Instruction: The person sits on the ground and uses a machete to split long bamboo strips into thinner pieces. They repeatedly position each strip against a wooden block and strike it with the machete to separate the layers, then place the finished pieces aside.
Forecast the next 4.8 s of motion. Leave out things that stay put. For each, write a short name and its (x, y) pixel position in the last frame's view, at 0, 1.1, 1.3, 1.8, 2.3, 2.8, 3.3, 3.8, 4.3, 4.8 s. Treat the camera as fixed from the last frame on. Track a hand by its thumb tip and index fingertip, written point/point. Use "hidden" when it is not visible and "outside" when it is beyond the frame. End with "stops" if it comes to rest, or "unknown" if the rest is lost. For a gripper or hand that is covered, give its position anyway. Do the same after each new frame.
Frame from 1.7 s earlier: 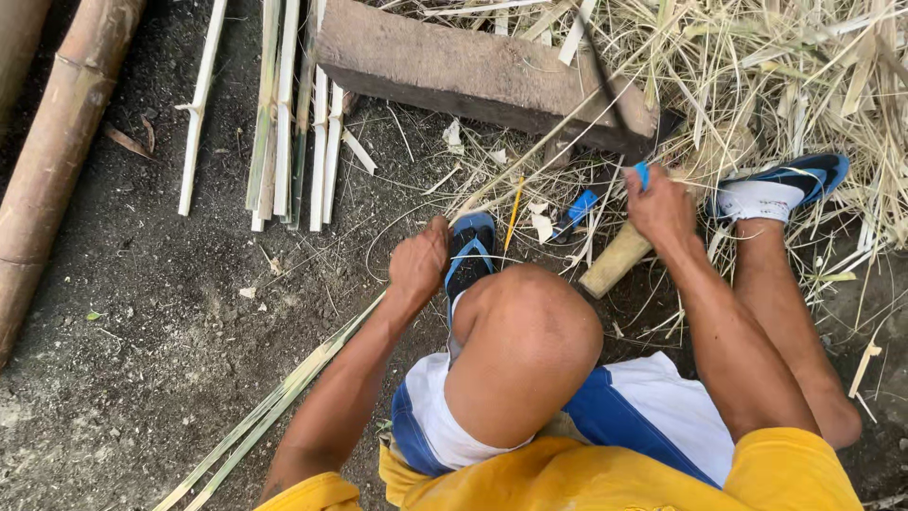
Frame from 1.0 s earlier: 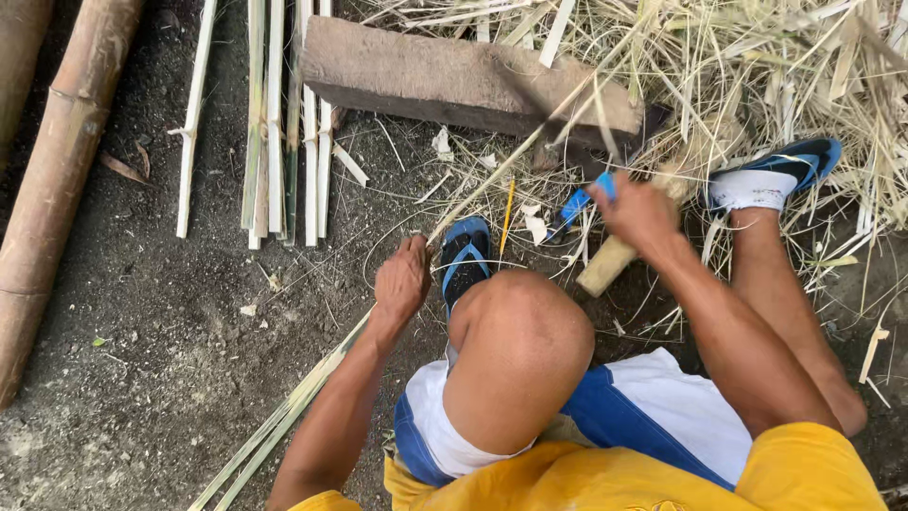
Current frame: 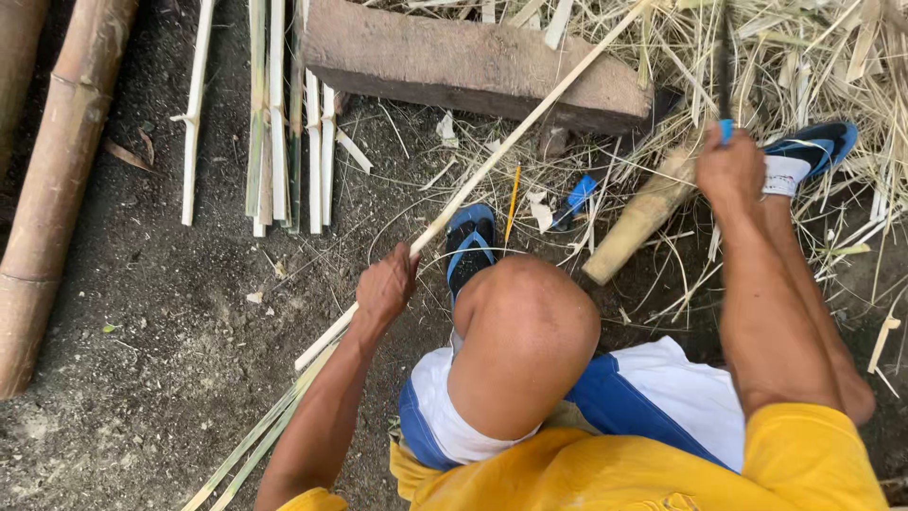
machete with blue handle: (724, 71) (581, 113) (551, 139) (580, 106) (619, 109) (612, 111) (541, 154) (503, 185) (700, 83) (497, 190)
thin bamboo strip with green back: (475, 182) (529, 150) (464, 195) (499, 181) (437, 252) (422, 253) (440, 257) (422, 255) (411, 257) (430, 245)
left hand: (424, 252)/(410, 257) (513, 177)/(509, 175) (456, 224)/(445, 219) (510, 186)/(511, 179) (456, 237)/(444, 242) (439, 243)/(425, 244) (465, 234)/(454, 243) (447, 235)/(436, 242) (418, 259)/(408, 264) (432, 236)/(428, 241)
right hand: (695, 138)/(700, 156) (602, 176)/(622, 185) (606, 189)/(631, 185) (592, 185)/(618, 185) (633, 177)/(654, 181) (640, 184)/(662, 185) (578, 215)/(602, 219) (575, 223)/(599, 213) (670, 151)/(683, 168) (569, 228)/(593, 223)

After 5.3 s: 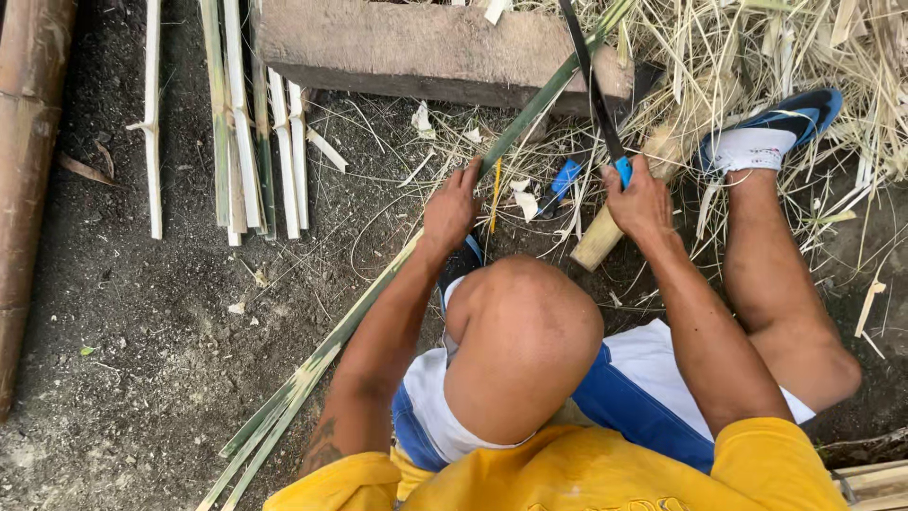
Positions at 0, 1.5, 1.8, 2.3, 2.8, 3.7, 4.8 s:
machete with blue handle: (596, 97) (519, 137) (604, 69) (469, 216) (595, 78) (549, 142) (497, 180)
thin bamboo strip with green back: (433, 224) (411, 250) (406, 256) (415, 247) (425, 231) (412, 277) (387, 272)
left hand: (475, 192)/(470, 160) (431, 232)/(422, 230) (412, 253)/(403, 256) (425, 232)/(424, 240) (465, 190)/(457, 187) (434, 239)/(434, 261) (418, 234)/(410, 243)
right hand: (607, 168)/(625, 175) (558, 204)/(578, 199) (603, 146)/(626, 148) (543, 233)/(568, 225) (612, 147)/(633, 154) (594, 184)/(614, 165) (565, 219)/(585, 209)

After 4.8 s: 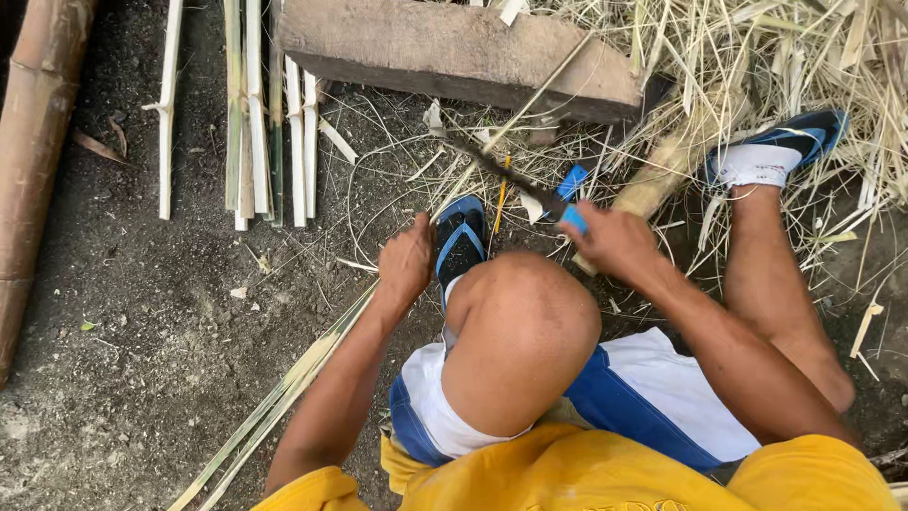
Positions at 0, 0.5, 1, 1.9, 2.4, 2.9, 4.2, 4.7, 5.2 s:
machete with blue handle: (511, 177) (556, 120) (646, 102) (513, 180) (662, 79) (529, 125) (493, 136) (524, 129) (579, 131)
thin bamboo strip with green back: (397, 263) (403, 271) (397, 277) (404, 269) (383, 277) (322, 327) (199, 468) stops
bunch of thin bamboo shavings: hidden hidden hidden hidden hidden (403, 158) (407, 168) (422, 157) (488, 113)
left hand: (430, 227)/(422, 235) (461, 221)/(442, 224) (443, 228)/(425, 232) (446, 217)/(448, 245) (423, 228)/(426, 246) (428, 213)/(424, 200) (470, 181)/(433, 131) (459, 174)/(471, 174) (475, 121)/(470, 121)
right hand: (577, 219)/(597, 211) (587, 191)/(611, 195) (637, 157)/(657, 161) (581, 217)/(602, 216) (656, 147)/(668, 164) (566, 196)/(588, 194) (528, 198)/(547, 204) (547, 206)/(564, 215) (587, 217)/(602, 226)

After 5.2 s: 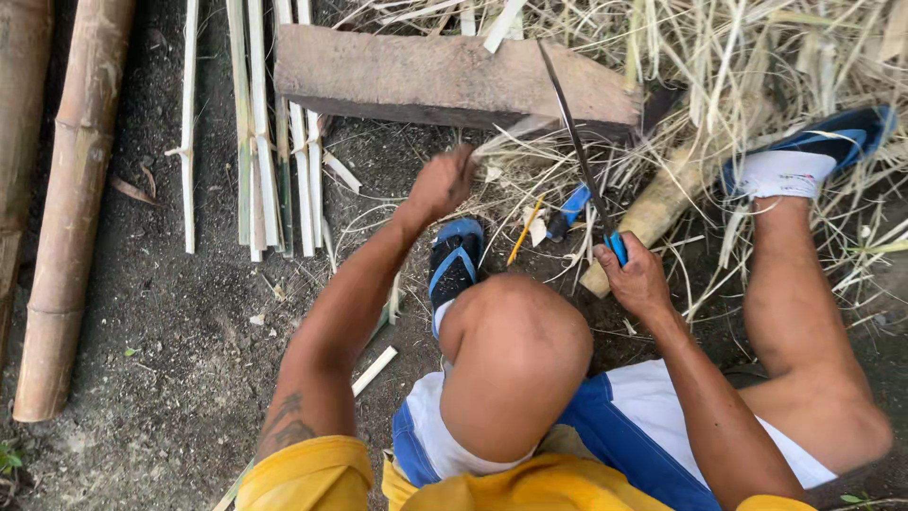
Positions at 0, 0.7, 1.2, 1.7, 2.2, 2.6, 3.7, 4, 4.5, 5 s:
machete with blue handle: (583, 159) (639, 143) (603, 144) (637, 127) (593, 144) (605, 148) (408, 148) (371, 148) (419, 149) (558, 152)
wide pale bamboo strip: (299, 145) (299, 145) (299, 145) (299, 145) (299, 145) (299, 145) (299, 145) (299, 145) (296, 102) (466, 84)
bunch of thin bamboo shavings: (490, 146) (544, 111) (555, 102) (543, 86) (562, 94) (495, 11) hidden hidden hidden hidden
left hand: (475, 155)/(471, 155) (575, 143)/(522, 118) (589, 129)/(569, 143) (551, 127)/(557, 128) (530, 139)/(523, 158) (525, 97)/(522, 96) (369, 209)/(351, 198) (349, 214)/(334, 195) (298, 192)/(288, 196) (431, 185)/(424, 184)
right hand: (595, 248)/(614, 255) (627, 243)/(634, 238) (603, 233)/(608, 231) (627, 226)/(636, 209) (607, 208)/(614, 204) (614, 225)/(625, 234) (460, 206)/(474, 195) (419, 196)/(435, 187) (470, 213)/(484, 206) (579, 221)/(583, 223)

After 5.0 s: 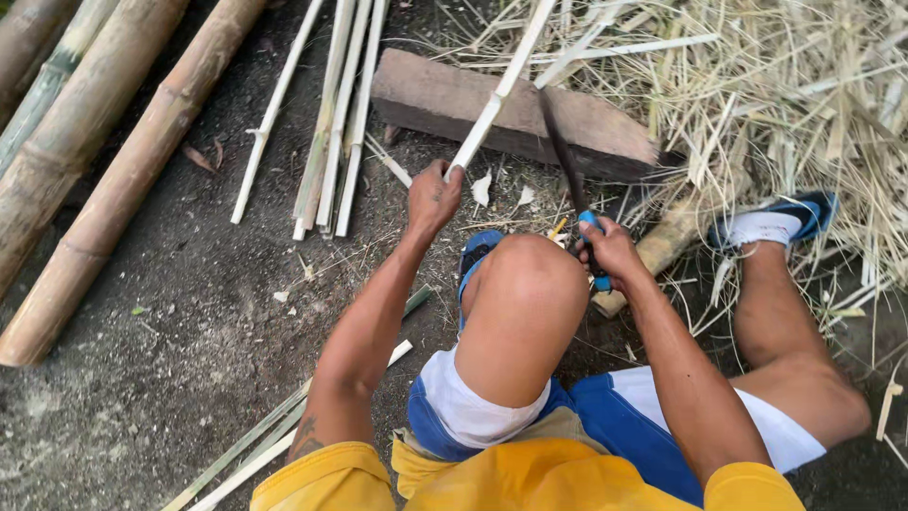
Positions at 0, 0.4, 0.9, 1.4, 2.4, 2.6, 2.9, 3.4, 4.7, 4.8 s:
machete with blue handle: (566, 163) (574, 179) (644, 147) (548, 158) (528, 156) (566, 131) (495, 177) (504, 175) (583, 120) (539, 143)
wide pale bamboo strip: (499, 94) (582, 82) (587, 128) (593, 131) (581, 132) (578, 143) (570, 150) (537, 176) (502, 205) (494, 209)
left hand: (457, 168)/(449, 171) (513, 146)/(513, 149) (520, 204)/(528, 195) (526, 210)/(533, 220) (503, 218)/(507, 231) (493, 228)/(493, 242) (491, 229)/(469, 222) (478, 227)/(460, 232) (464, 237)/(456, 237) (493, 214)/(483, 215)
right hand: (578, 224)/(581, 229) (590, 236)/(585, 230) (630, 221)/(644, 200) (582, 227)/(604, 226) (560, 216)/(583, 217) (596, 178)/(624, 180) (580, 187)/(606, 180) (590, 186)/(617, 182) (597, 183)/(622, 188) (561, 204)/(586, 207)

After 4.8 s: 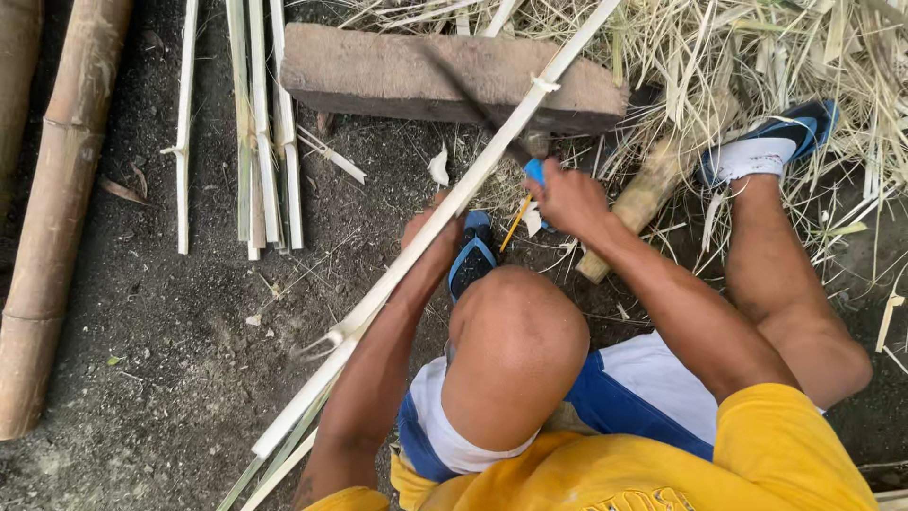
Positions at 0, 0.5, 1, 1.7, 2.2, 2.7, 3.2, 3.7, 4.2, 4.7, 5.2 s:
machete with blue handle: (490, 121) (525, 102) (533, 99) (613, 62) (611, 70) (501, 145) (549, 103) (456, 176) (582, 71) (575, 73) (666, 62)
wide pale bamboo strip: (454, 202) (448, 212) (462, 191) (440, 245) (495, 219) (499, 202) (492, 205) (484, 216) (468, 218) (430, 244) (393, 280)
left hand: (454, 211)/(443, 212) (473, 258)/(485, 232) (480, 191)/(456, 185) (415, 310)/(392, 286) (527, 187)/(507, 173) (502, 198)/(498, 225) (475, 227)/(468, 255) (477, 242)/(464, 259) (488, 236)/(467, 208) (453, 241)/(439, 268) (397, 291)/(387, 309)
right hand: (526, 187)/(553, 183) (569, 159)/(593, 152) (563, 173)/(584, 160) (635, 127)/(665, 116) (620, 142)/(652, 134) (569, 180)/(597, 175) (572, 172)/(593, 175) (536, 222)/(556, 209) (607, 136)/(625, 142) (590, 145)/(620, 145) (664, 123)/(674, 143)

